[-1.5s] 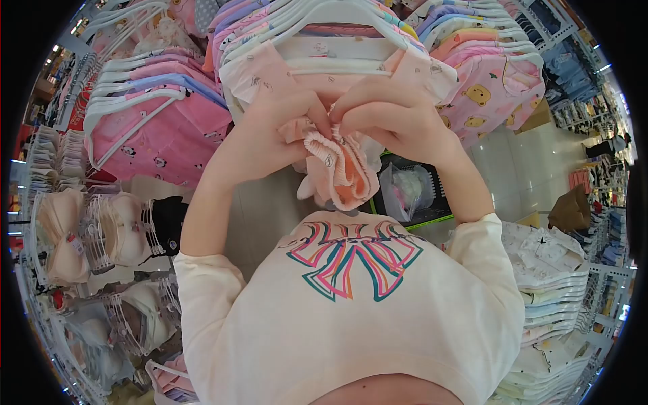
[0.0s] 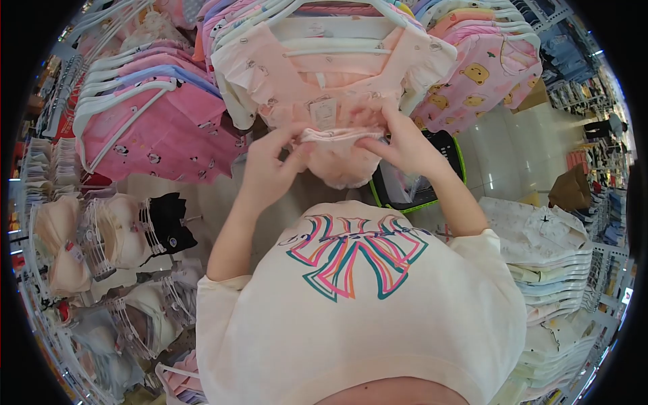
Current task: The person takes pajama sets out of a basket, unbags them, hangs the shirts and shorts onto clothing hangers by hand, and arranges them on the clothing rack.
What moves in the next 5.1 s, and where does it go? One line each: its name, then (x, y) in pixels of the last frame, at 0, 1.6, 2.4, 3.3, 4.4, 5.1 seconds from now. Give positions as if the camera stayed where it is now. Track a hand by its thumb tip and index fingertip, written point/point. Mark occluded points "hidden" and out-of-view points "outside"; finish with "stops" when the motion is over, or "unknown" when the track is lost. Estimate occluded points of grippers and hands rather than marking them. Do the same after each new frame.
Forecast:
peach pajama shorts: (341, 154) (378, 65) (389, 36) (330, 91) (370, 10) (432, 41)
peach ruffled pajama top: (329, 99) (329, 99) (319, 109) (332, 124) (327, 117) (325, 109)
left hand: (308, 146)/(310, 132) (367, 90)/(361, 74) (317, 104)/(318, 84) (331, 129)/(326, 123) (315, 118)/(306, 116) (313, 68)/(320, 67)
right hand: (363, 143)/(359, 115) outside (421, 61)/(414, 40) (335, 96)/(318, 89) (430, 4)/outside (476, 48)/(472, 26)

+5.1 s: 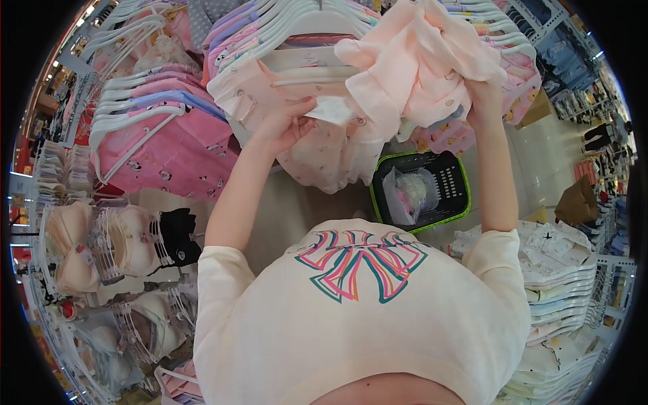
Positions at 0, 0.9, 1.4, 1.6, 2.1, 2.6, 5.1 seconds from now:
peach pajama shorts: (415, 66) (415, 133) (393, 172) (383, 181) (350, 140) (351, 138) (310, 73)
peach ruffled pajama top: (319, 137) (325, 129) (329, 124) (329, 124) (319, 123) (320, 123) (327, 158)
left hand: (307, 98)/(315, 97) (310, 106)/(298, 94) (323, 140)/(342, 110) (316, 142)/(338, 129) (299, 124)/(313, 113) (293, 135)/(306, 131) (331, 160)/(324, 157)
right hand: (458, 68)/(455, 46) (446, 141)/(446, 124) (412, 171)/(408, 153) (396, 174)/(379, 142) (357, 129)/(344, 94) (357, 135)/(343, 102) outside

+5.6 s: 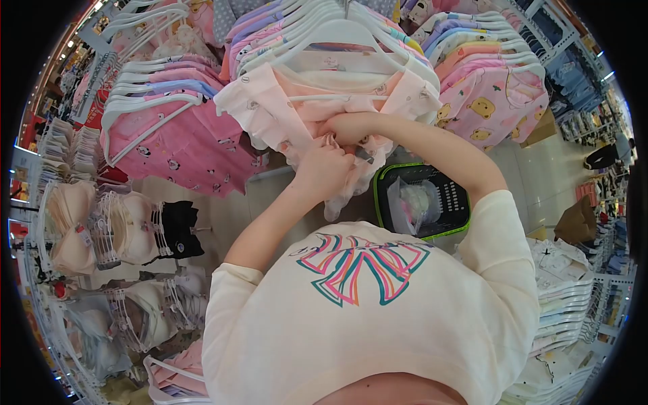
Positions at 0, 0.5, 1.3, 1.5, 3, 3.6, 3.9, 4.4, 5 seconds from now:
peach pajama shorts: (329, 113) (337, 128) (342, 111) (357, 124) (341, 95) (342, 112) (342, 109) (348, 103) (344, 95)
peach ruffled pajama top: (344, 162) (347, 163) (350, 157) (348, 155) (341, 152) (341, 152) (341, 152) (341, 152) (347, 140)
left hand: (349, 170)/(344, 166) (354, 178)/(349, 173) (337, 120)/(328, 92) (326, 128)/(331, 118) (321, 100)/(321, 96) (330, 110)/(329, 94) (325, 94)/(319, 91) (301, 103)/(296, 92) (272, 62)/(266, 56)
right hand: (337, 145)/(324, 145) (336, 132)/(308, 126) (360, 114)/(347, 106) (392, 135)/(367, 108) (352, 88)/(347, 72) (355, 101)/(353, 100) (333, 91)/(328, 88) (405, 107)/(399, 97) (438, 86)/(438, 76)

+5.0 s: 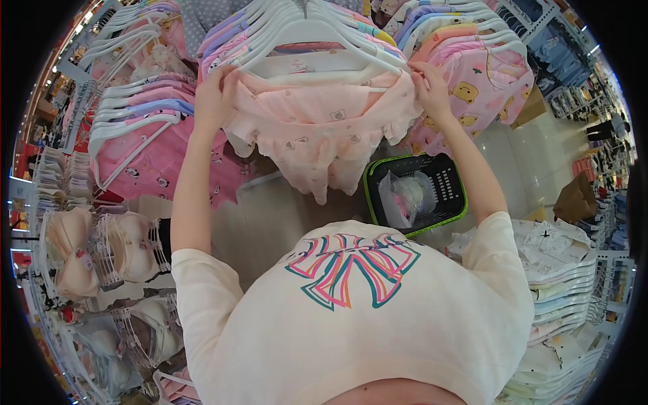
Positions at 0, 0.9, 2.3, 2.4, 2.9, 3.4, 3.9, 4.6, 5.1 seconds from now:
peach ruffled pajama top: (322, 142) (318, 129) (343, 145) stops
black basket with green rim: (415, 192) (415, 192) (394, 204) (386, 206) (355, 215) (338, 216) stops
clear plastic bag: (405, 197) (405, 197) (405, 197) (405, 197) (405, 197) (325, 221) (323, 211) (262, 190) (262, 190)
bright pink pajama shirt: hidden hidden hidden hidden (338, 214) (335, 218) (332, 221) (305, 231) (273, 215)
left hand: (238, 74)/(233, 69) (248, 67)/(240, 67) (235, 286)/(238, 288) (232, 287)/(234, 290) (224, 270)/(226, 273) (221, 279)/(223, 281) (218, 272)/(219, 274) (207, 257)/(209, 260) (218, 242)/(217, 226)
right hand: (411, 75)/(411, 65) (373, 43)/(374, 35) (356, 217)/(367, 213) (347, 220)/(359, 215) (314, 233)/(322, 225) (322, 221)/(321, 224) (317, 224)/(325, 216) (310, 236)/(304, 217) (275, 221)/(282, 201)

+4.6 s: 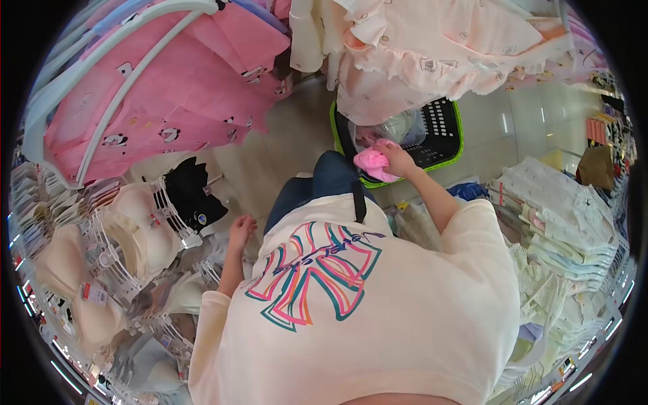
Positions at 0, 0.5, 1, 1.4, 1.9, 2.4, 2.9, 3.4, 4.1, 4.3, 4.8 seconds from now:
clear plastic bag: (387, 132) (387, 132) (387, 132) (390, 134) (386, 147) (391, 149) (391, 142) stops
bright pink pajama shirt: (375, 162) (358, 152) (273, 176) (262, 177) (251, 178) (242, 179) (248, 180) (235, 194) (224, 192) (221, 191) (212, 190)
light pink printed pajamas: (367, 135) (367, 135) (367, 135) (367, 135) (371, 137) (394, 149) (407, 153) (416, 159) (404, 177) (380, 188) (381, 171)
left hand: (248, 214)/(250, 215) (284, 202)/(269, 177) (252, 188)/(257, 173) unknown
right hand: (385, 169)/(376, 145) (368, 162)/(374, 134) (303, 183)/(294, 153) (367, 147)/(367, 146) (361, 145)/(364, 147) (404, 165)/(401, 165) (438, 152)/(434, 150) (467, 139)/(461, 139) (415, 189)/(416, 178) (390, 206)/(390, 194) (400, 152)/(406, 146)

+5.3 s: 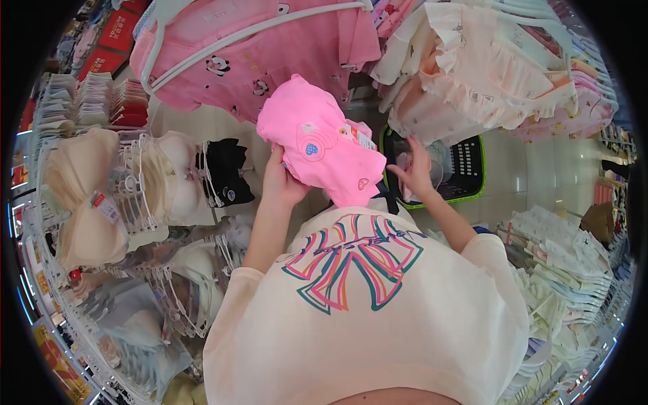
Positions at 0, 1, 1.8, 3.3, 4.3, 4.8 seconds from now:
bright pink pajama shirt: (320, 140) (303, 105) (326, 120) (212, 96) (236, 177) (248, 187)
bright pink pajama shorts: hidden (467, 51) (501, 55) (349, 95) (372, 95) (335, 89)
left hand: (276, 136)/(302, 131) (265, 136)/(262, 116) (238, 105)/(219, 91) (140, 80)/(169, 50) (279, 168)/(257, 126) (213, 172)/(215, 166)
right hand: (392, 168)/(409, 139) (503, 31)/(487, 19) (511, 3)/outside (449, 53)/(429, 37) (460, 52)/outside (460, 17)/(482, 2)

